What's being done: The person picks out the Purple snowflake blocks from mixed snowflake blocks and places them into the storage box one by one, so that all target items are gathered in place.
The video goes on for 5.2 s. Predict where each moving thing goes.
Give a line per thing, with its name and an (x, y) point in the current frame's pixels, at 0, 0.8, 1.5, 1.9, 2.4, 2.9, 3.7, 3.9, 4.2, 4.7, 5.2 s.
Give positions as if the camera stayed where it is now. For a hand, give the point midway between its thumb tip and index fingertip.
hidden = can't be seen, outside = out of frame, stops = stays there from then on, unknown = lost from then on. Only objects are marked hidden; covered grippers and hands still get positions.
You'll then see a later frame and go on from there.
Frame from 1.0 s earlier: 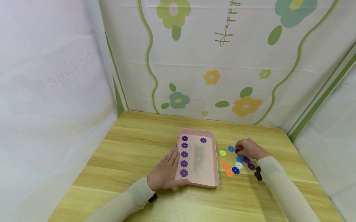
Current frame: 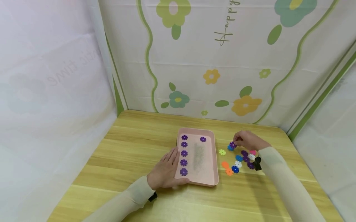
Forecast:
purple snowflake block: (233, 145) (209, 139) (204, 145) stops
purple snowflake block: (245, 154) (245, 154) (245, 154) (245, 154) (245, 154) (245, 154) (245, 153) (244, 153) (244, 153) (242, 151) (231, 146)
right hand: (236, 145) (210, 139) (204, 144) (205, 142) (223, 144) (242, 153) (246, 154) (246, 156) (246, 156) (245, 151) (233, 145)

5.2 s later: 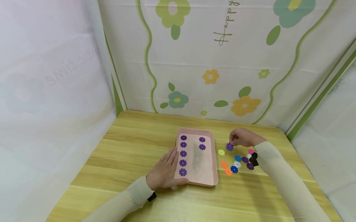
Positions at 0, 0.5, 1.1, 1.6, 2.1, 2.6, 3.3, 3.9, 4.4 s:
purple snowflake block: (230, 146) (211, 145) (203, 154) stops
purple snowflake block: (245, 160) (245, 160) (245, 160) (245, 160) (245, 160) (245, 160) (245, 159) (243, 157) (239, 152)
right hand: (232, 145) (213, 144) (203, 152) (204, 151) (223, 149) (242, 157) (244, 163) (243, 160) (241, 152)

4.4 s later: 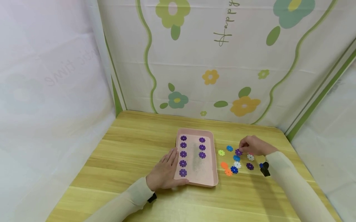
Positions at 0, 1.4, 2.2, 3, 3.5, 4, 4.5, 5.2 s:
purple snowflake block: (239, 152) (205, 162) (204, 166) stops
right hand: (242, 152) (206, 161) (204, 161) (237, 159) (251, 160) (251, 167) (251, 169) (253, 165)

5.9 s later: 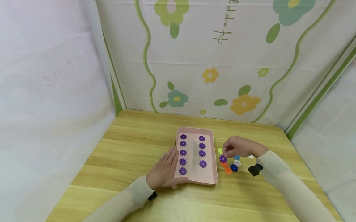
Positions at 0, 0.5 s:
purple snowflake block: (223, 159) (208, 166)
right hand: (227, 158) (209, 165)

